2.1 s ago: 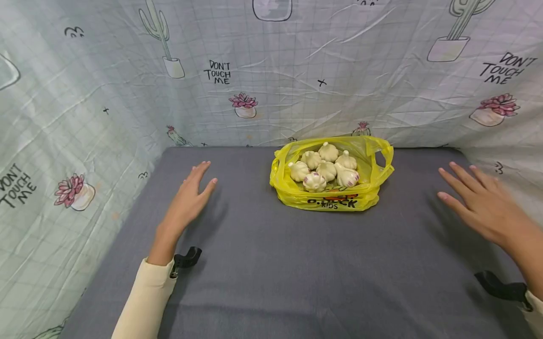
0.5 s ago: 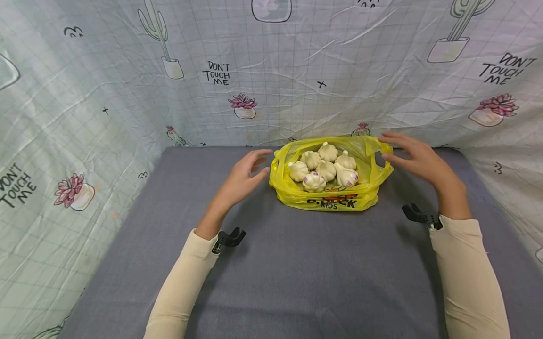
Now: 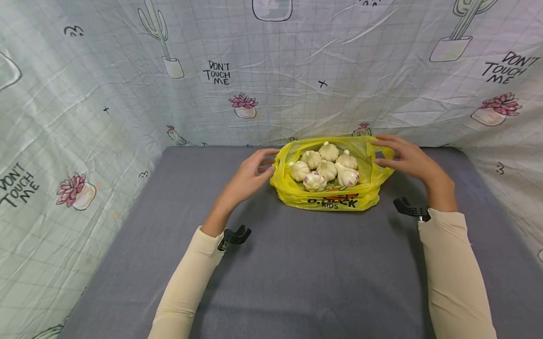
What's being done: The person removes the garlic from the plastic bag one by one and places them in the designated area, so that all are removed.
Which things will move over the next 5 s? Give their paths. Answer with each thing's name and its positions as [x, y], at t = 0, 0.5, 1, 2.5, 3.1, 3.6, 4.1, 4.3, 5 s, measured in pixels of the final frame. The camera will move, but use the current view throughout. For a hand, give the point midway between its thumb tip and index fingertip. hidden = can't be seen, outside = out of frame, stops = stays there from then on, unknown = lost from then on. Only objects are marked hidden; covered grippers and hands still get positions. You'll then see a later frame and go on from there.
left hand: [277, 159] [278, 160] [281, 163] [292, 163] [296, 169] [300, 167] [304, 173] [303, 175] [301, 164]
right hand: [373, 154] [373, 159] [369, 163] [366, 171] stops

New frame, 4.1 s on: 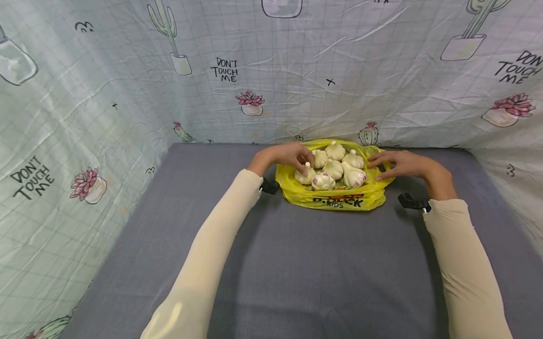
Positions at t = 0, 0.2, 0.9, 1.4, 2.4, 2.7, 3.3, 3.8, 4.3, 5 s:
white garlic bulb: [305, 174] [305, 175] [303, 166] [295, 167] [271, 163] [265, 161] [253, 155] [245, 154] [239, 155] [231, 154]
left hand: [309, 172] [309, 174] [307, 162] [300, 164] [274, 158] [267, 157] [254, 149] [247, 149] [239, 149] [230, 145]

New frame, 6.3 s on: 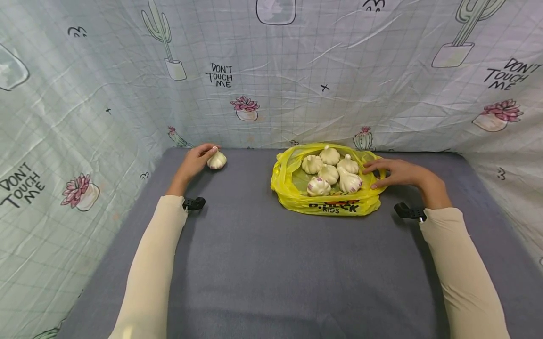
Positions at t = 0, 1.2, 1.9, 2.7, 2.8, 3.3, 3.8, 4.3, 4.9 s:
left hand: [216, 148] [221, 141] [258, 145] [286, 155] [288, 156] [300, 165] [306, 158] [312, 159] [315, 166]

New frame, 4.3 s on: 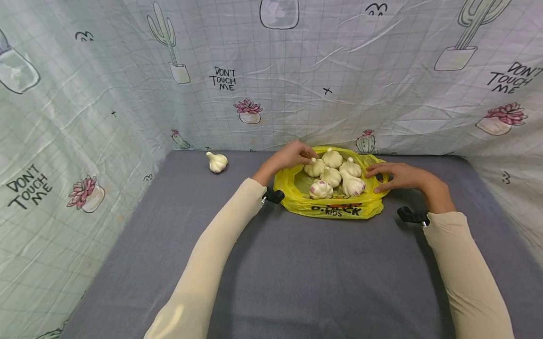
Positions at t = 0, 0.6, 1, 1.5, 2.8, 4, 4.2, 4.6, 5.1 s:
white garlic bulb: [314, 167] [312, 170] [313, 171] [312, 163] [295, 169] [292, 171] [289, 173] [282, 171] [267, 172]
left hand: [314, 161] [317, 168] [318, 171] [321, 155] [301, 160] [298, 163] [295, 163] [287, 163] [272, 165]

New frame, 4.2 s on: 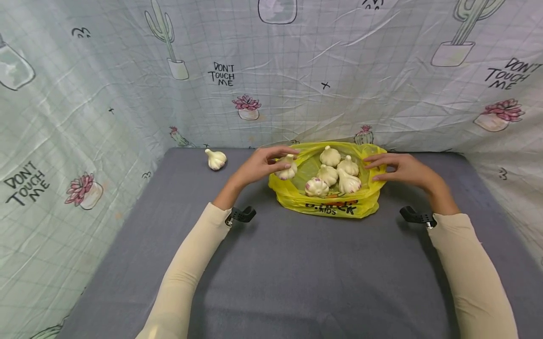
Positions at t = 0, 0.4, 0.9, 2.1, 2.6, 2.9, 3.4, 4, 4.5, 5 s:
white garlic bulb: [287, 169] [280, 167] [264, 168] [246, 173] [247, 173] [245, 172] [242, 168] [237, 162] [233, 158] [237, 157]
left hand: [293, 159] [284, 159] [270, 161] [249, 168] [249, 167] [246, 166] [244, 163] [240, 156] [235, 153] [237, 151]

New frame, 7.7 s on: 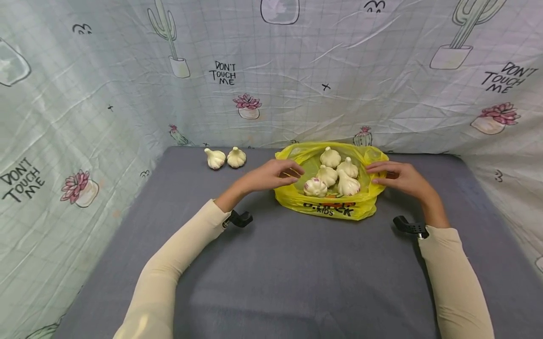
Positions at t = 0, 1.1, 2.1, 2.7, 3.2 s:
purple-streaked garlic bulb: [315, 187] [317, 189] [318, 194] [311, 187] [298, 174]
left hand: [300, 178] [314, 182] [321, 193] [319, 186] [303, 171]

